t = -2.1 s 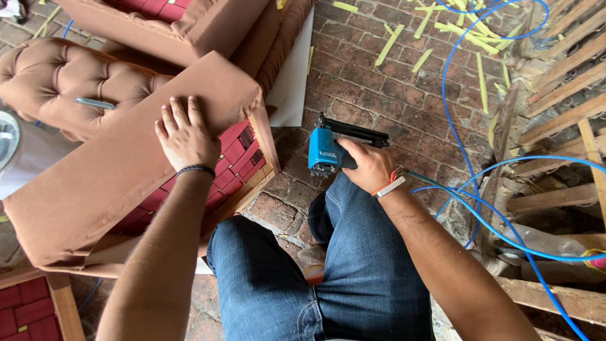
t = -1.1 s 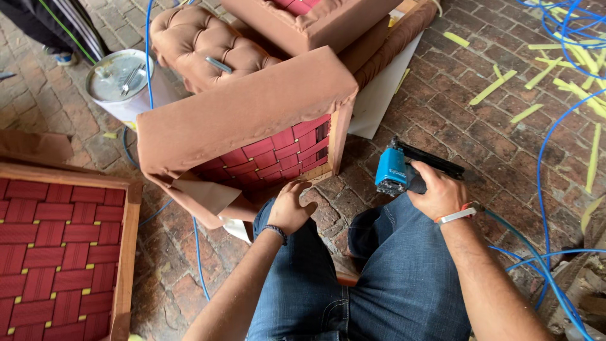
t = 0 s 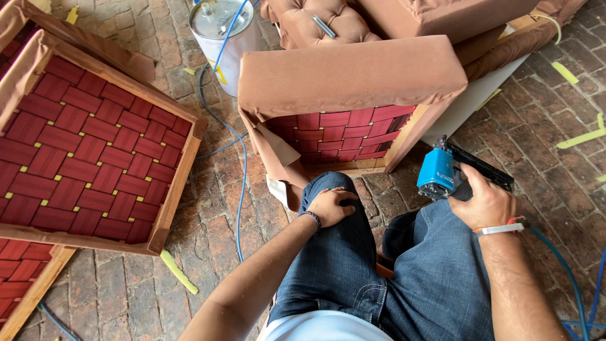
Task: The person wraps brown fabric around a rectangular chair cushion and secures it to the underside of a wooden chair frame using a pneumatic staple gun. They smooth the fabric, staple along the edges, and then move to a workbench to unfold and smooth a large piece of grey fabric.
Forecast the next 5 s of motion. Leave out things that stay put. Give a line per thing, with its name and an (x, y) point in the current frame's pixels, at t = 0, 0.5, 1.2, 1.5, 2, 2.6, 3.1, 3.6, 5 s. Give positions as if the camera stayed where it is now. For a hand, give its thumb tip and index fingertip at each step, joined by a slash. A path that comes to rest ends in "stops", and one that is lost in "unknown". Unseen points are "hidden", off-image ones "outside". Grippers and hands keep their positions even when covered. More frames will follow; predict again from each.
blue pneumatic staple gun: (447, 171) (331, 151) (295, 144) (278, 139) (308, 144) (393, 129) (418, 126) (470, 128) outside
left hand: (353, 210)/(356, 198) (311, 195)/(321, 190) (238, 125)/(243, 87) (240, 119)/(243, 90) (235, 120)/(244, 90) (308, 115)/(308, 67) (350, 126)/(361, 70) (384, 107)/(410, 55) (432, 93)/(435, 85)
right hand: (450, 192)/(462, 162) (340, 168)/(340, 137) (303, 159)/(302, 129) (289, 151)/(287, 127) (320, 155)/(314, 128) (390, 138)/(403, 115) (413, 136)/(431, 121) (450, 134)/(460, 129) outside

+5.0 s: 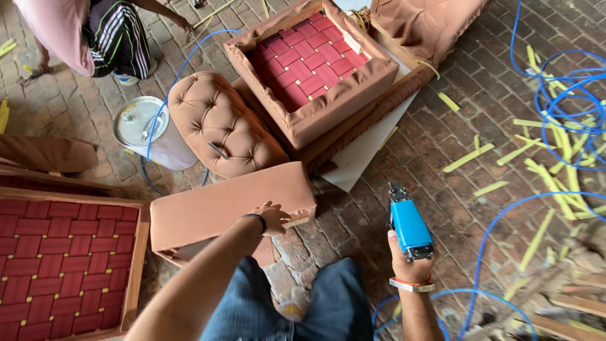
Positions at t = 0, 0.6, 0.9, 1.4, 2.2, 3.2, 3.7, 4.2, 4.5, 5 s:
blue pneumatic staple gun: (409, 224) outside outside hidden outside outside outside outside outside outside
blue air hose: (483, 293) (483, 293) (483, 293) (483, 293) outside outside outside outside outside outside
left hand: (281, 232)/(291, 213) (250, 208)/(263, 197) (246, 221)/(263, 220) outside outside outside outside outside outside outside
right hand: (392, 231)/(402, 233) outside outside unknown

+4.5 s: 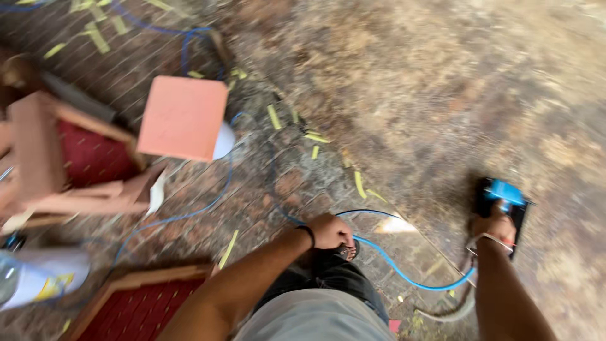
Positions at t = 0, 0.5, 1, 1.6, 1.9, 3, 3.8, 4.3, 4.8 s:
blue air hose: (398, 271) (353, 242) (393, 221) (295, 219) (309, 221) (345, 203) stops
left hand: (347, 242)/(351, 244) (335, 265)/(328, 257) (372, 313)/(361, 324) (356, 332)/(386, 336) (368, 324)/(384, 327) (271, 338)/(278, 329) (262, 220)/(270, 221) (249, 131)/(256, 135) (195, 81)/(204, 88)
right hand: (474, 212)/(505, 194) (372, 274)/(373, 270) (472, 242)/(470, 255) (401, 321)/(386, 286) (408, 316)/(403, 303) outside/(427, 327) (349, 224)/(347, 217) (337, 144)/(334, 140) (287, 98)/(286, 94)

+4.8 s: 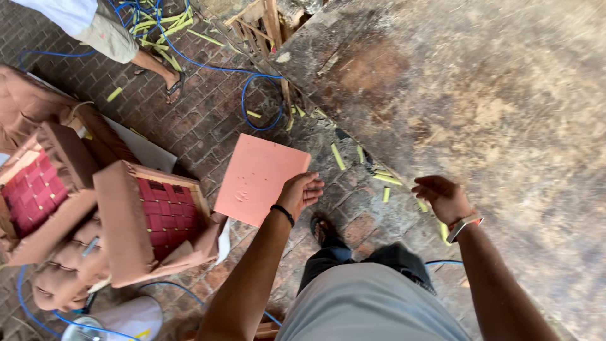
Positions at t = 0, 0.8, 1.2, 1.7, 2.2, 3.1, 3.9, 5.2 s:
left hand: (313, 174)/(317, 175) (280, 107)/(286, 111) (264, 103)/(272, 106) (236, 104)/(244, 108) (165, 95)/(175, 96) outside outside outside
right hand: (421, 189)/(415, 181) (372, 88)/(369, 86) (346, 80)/(343, 78) (317, 71)/(314, 70) (201, 43)/(199, 42) outside outside outside

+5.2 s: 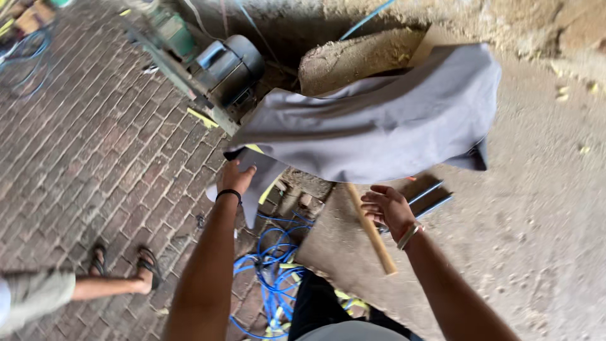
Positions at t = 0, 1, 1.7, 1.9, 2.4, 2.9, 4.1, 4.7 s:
curved grey fabric piece: (379, 128) (371, 144) outside outside outside hidden hidden hidden
curved grey fabric piece: (258, 180) (277, 233) outside outside outside outside hidden hidden
left hand: (256, 168)/(240, 162) (276, 216)/(255, 215) outside outside outside outside unknown
right hand: (373, 194)/(371, 189) (368, 170)/(359, 157) outside outside outside outside unknown

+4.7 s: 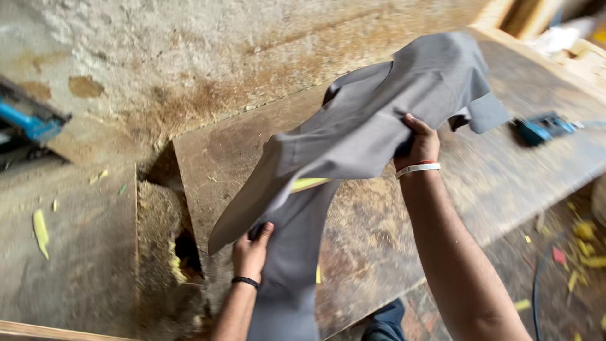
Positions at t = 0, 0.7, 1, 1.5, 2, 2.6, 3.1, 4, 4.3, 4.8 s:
curved grey fabric piece: (379, 123) (416, 166) (425, 179) (430, 170) (414, 128) (419, 160) (419, 164) (404, 168) (405, 176) (418, 177)
curved grey fabric piece: (292, 246) (345, 155) stops
left hand: (269, 228)/(261, 234) (294, 251)/(278, 250) (347, 281)/(321, 277) (319, 265)/(315, 270) (351, 249)/(339, 249) (362, 280)/(342, 283) (391, 232)/(369, 221) (392, 237)/(381, 228) (389, 236)/(373, 239) (396, 234)/(392, 235)
right hand: (408, 118)/(402, 110) (430, 174)/(428, 172) (448, 196)/(450, 192) (446, 158)/(445, 156) (456, 126)/(446, 118) (444, 159)/(442, 156) (438, 189)/(440, 183) (444, 197)/(439, 194) (456, 230)/(451, 234) (479, 233)/(475, 231)

